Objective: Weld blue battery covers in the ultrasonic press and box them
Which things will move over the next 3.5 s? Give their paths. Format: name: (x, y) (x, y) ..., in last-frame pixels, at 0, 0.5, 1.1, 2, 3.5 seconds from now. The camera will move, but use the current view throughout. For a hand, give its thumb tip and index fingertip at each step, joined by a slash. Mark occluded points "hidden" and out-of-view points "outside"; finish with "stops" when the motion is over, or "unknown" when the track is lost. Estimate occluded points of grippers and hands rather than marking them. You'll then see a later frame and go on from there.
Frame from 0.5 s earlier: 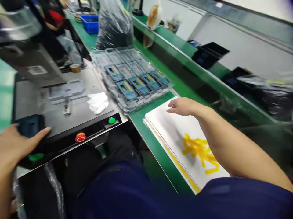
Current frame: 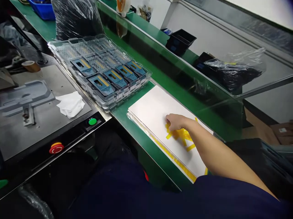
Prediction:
blue battery cover: hidden (35, 196) (76, 170) (72, 164) (22, 93)
yellow translucent strip: (168, 125) (150, 113) (84, 138) (61, 168) (22, 97)
right hand: (171, 128)/(168, 124) (148, 108)/(150, 107) (85, 128)/(90, 126) (77, 174)/(70, 177) (35, 97)/(32, 91)

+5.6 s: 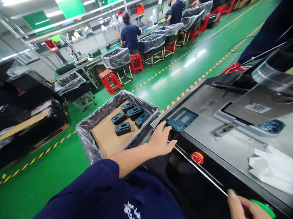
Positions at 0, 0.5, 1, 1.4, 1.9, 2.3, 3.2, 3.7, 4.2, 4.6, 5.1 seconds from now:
blue battery cover: (261, 120) (261, 120) (261, 120) (261, 120) (246, 116) (243, 115) (220, 195) (196, 186) (191, 185) (188, 182) (187, 182)
yellow translucent strip: hidden hidden hidden hidden (236, 116) (234, 116) (214, 183) (190, 174) (187, 175) (186, 173) (183, 172)
left hand: (177, 142)/(172, 127) (194, 135)/(185, 116) (196, 123)/(194, 110) (202, 123)/(199, 111) (203, 123)/(200, 112) (202, 122)/(200, 113) (220, 170)/(213, 161) (199, 167)/(189, 163) (193, 173)/(186, 166) (194, 162)/(187, 162) (192, 177)/(187, 158)

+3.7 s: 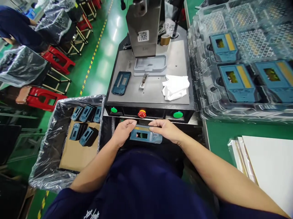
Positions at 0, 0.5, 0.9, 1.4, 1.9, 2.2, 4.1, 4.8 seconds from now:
blue battery cover: (146, 134) (146, 136) (143, 135) (143, 136) (138, 134) (207, 62) (257, 42) (257, 42)
yellow translucent strip: (142, 129) (143, 131) (141, 130) (139, 131) (137, 127) (201, 55) (264, 36) (264, 36)
left hand: (138, 122)/(137, 122) (141, 128)/(138, 125) (136, 121)/(136, 123) (142, 131)/(135, 120) (133, 121)/(132, 119) (127, 118)/(127, 117) unknown
right hand: (149, 129)/(148, 126) (147, 130)/(146, 128) (147, 126)/(145, 128) (148, 127)/(143, 128) (150, 148)/(143, 127) (211, 79)/(228, 53) outside outside

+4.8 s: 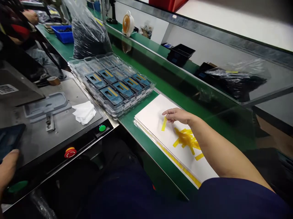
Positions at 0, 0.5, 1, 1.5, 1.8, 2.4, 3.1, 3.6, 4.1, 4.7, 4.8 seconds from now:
blue battery cover: hidden (58, 156) (60, 166) (76, 163) (71, 171) (64, 182) (63, 184) (71, 179) (77, 178) (47, 167) (51, 146)
yellow translucent strip: (164, 123) (107, 131) (74, 149) (78, 141) (73, 153) (70, 167) (70, 170) (76, 166) (77, 170) (50, 168) (52, 149)
right hand: (165, 118)/(163, 116) (110, 121)/(108, 117) (83, 139)/(78, 135) (83, 138)/(85, 133) (79, 147)/(82, 141) (84, 157)/(81, 159) (85, 161)/(79, 167) (84, 158)/(83, 155) (77, 162)/(67, 146) (74, 167)/(55, 147) (73, 150)/(55, 131)

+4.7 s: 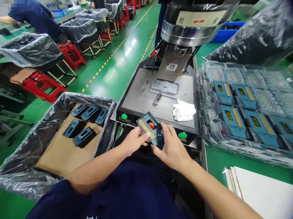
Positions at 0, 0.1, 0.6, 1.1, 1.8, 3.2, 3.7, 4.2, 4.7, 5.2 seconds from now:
blue battery cover: (152, 129) (160, 118) (171, 87) (165, 85) (164, 85) (169, 85) (169, 85) (169, 85) (165, 86) (163, 86)
yellow translucent strip: (146, 128) (155, 118) (168, 89) (163, 87) (160, 87) hidden hidden hidden (162, 88) (160, 88)
left hand: (151, 133)/(149, 131) (146, 122)/(144, 122) (138, 100)/(132, 93) (137, 99)/(133, 94) (137, 100)/(133, 95) (133, 115)/(130, 106) (137, 99)/(132, 91) (137, 99)/(133, 93) stops
right hand: (154, 143)/(160, 121) (162, 132)/(167, 111) (177, 94)/(177, 81) (172, 92)/(170, 88) (161, 91)/(161, 90) unknown

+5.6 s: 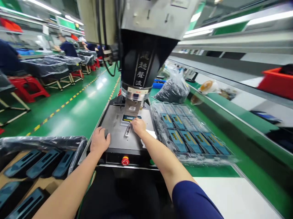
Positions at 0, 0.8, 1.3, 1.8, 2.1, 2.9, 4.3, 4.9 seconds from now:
blue battery cover: (131, 119) (127, 144) (130, 188) (127, 192) (126, 190) (125, 181) (128, 187) (130, 182)
yellow translucent strip: (128, 120) (127, 149) (127, 180) (124, 186) (124, 185) hidden hidden hidden
left hand: (109, 134)/(106, 129) (110, 137)/(107, 132) (125, 172)/(121, 170) (124, 182)/(119, 179) (122, 182)/(118, 179) (121, 183)/(115, 180) (128, 190)/(126, 184) (124, 190)/(132, 178)
right hand: (131, 121)/(132, 123) (132, 149)/(133, 149) (131, 176)/(129, 179) (129, 185)/(127, 182) (128, 184)/(127, 182) (130, 184)/(128, 173) (126, 189)/(124, 190) (127, 188)/(125, 190)

